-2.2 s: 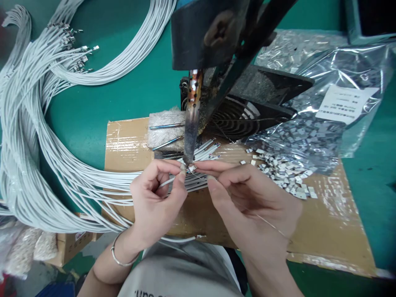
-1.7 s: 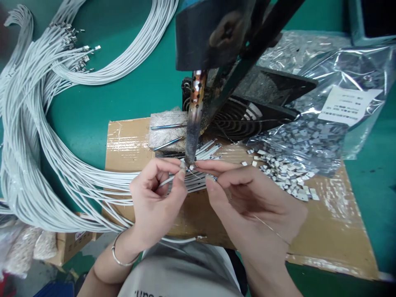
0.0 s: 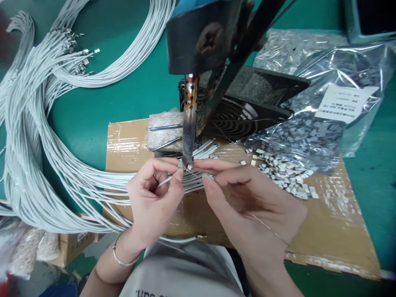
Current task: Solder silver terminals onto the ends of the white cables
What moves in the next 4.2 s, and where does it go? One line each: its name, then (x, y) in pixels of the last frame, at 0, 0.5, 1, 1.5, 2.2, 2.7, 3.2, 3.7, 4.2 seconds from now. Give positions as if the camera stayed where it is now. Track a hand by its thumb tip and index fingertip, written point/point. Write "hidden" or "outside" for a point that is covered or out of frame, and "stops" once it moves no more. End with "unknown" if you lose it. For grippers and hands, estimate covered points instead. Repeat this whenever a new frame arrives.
thin solder wire: (247, 212) (247, 211) (246, 211) (245, 211) (243, 210) (243, 209) (240, 206) (235, 204) (231, 202)
right hand: (201, 180)/(210, 190) (203, 178)/(210, 190) (201, 179)/(209, 189) (200, 179)/(208, 190) (202, 178)/(208, 190) (202, 177)/(207, 188) (201, 176)/(205, 186) stops

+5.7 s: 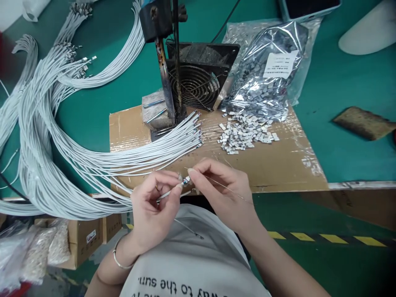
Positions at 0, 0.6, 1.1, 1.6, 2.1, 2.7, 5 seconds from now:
white cable with silver terminal: (165, 195) (165, 198) (165, 206) (148, 175) (157, 173) (159, 173) (157, 165)
thin solder wire: (220, 184) (223, 192) outside outside (347, 131) (218, 115) (341, 142)
brown cleaning sponge: (364, 124) (364, 124) (364, 124) (309, 123) (266, 123) (178, 118) (323, 106)
left hand: (178, 186)/(180, 188) (180, 186)/(181, 190) (179, 219)/(184, 227) (150, 183)/(152, 181) (151, 173)/(152, 174) (151, 174)/(152, 175) (157, 172)/(158, 167)
right hand: (189, 169)/(197, 187) (195, 174)/(195, 188) outside/(356, 143) unknown

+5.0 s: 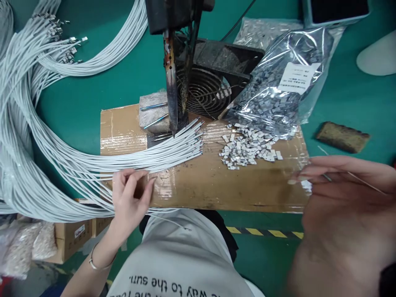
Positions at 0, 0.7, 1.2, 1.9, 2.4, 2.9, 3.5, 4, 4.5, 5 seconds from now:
white cable with silver terminal: (152, 173) (170, 202) (166, 196) (166, 194) (167, 194) (166, 194) (164, 195) (164, 185) stops
thin solder wire: (356, 177) (258, 191) (225, 194) (226, 196) (227, 199) (225, 198) (219, 193) (223, 196) (225, 194) (225, 192)
left hand: (151, 181)/(153, 176) (190, 198)/(189, 203) (186, 189)/(185, 195) (186, 185)/(186, 195) (189, 186)/(185, 196) (189, 186)/(182, 195) (183, 186)/(177, 195) (181, 178)/(177, 186) (179, 181)/(179, 186) (180, 178)/(175, 189)
right hand: outside/(312, 169) (251, 175)/(220, 184) (187, 189)/(189, 192) (194, 184)/(187, 188) (192, 187)/(185, 188) (191, 187)/(185, 189) (192, 187)/(186, 187) (190, 183)/(185, 181) (191, 184)/(188, 188) (188, 180)/(189, 194)

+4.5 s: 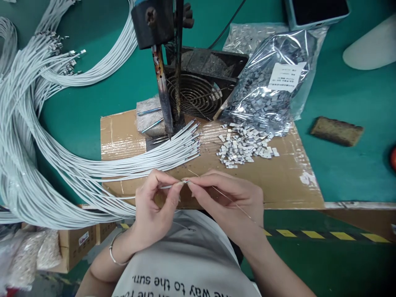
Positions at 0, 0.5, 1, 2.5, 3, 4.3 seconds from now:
white cable with silver terminal: (165, 187) (165, 188) (160, 188) (160, 183) (161, 187) (161, 178)
thin solder wire: (222, 193) (221, 191) (207, 190) (214, 190) (215, 188) (228, 179)
left hand: (178, 183)/(178, 188) (179, 180)/(175, 191) (178, 176)/(176, 181) (176, 175)/(174, 181) (175, 177)/(173, 182) (176, 172)/(175, 176)
right hand: (189, 185)/(185, 189) (186, 181)/(187, 195) (183, 183)/(172, 181) (183, 177)/(176, 182) (197, 181)/(188, 181) (193, 163)/(190, 170)

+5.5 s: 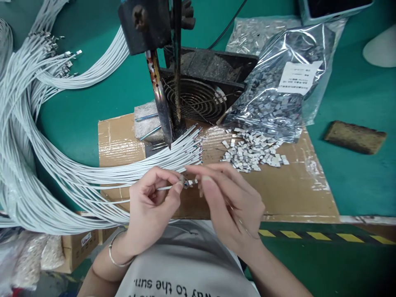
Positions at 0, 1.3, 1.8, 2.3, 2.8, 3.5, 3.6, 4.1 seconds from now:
white cable with silver terminal: (164, 188) (153, 166) (152, 163) stops
thin solder wire: (229, 206) (218, 187) (220, 185) (223, 183) stops
left hand: (180, 182)/(179, 187) (167, 159)/(166, 161) (166, 154)/(165, 158) (166, 151)/(166, 155) stops
right hand: (202, 178)/(185, 169) (190, 170)/(196, 177) (189, 166)/(195, 173) (190, 160)/(195, 171) (188, 164)/(195, 171) (189, 159)/(196, 172) stops

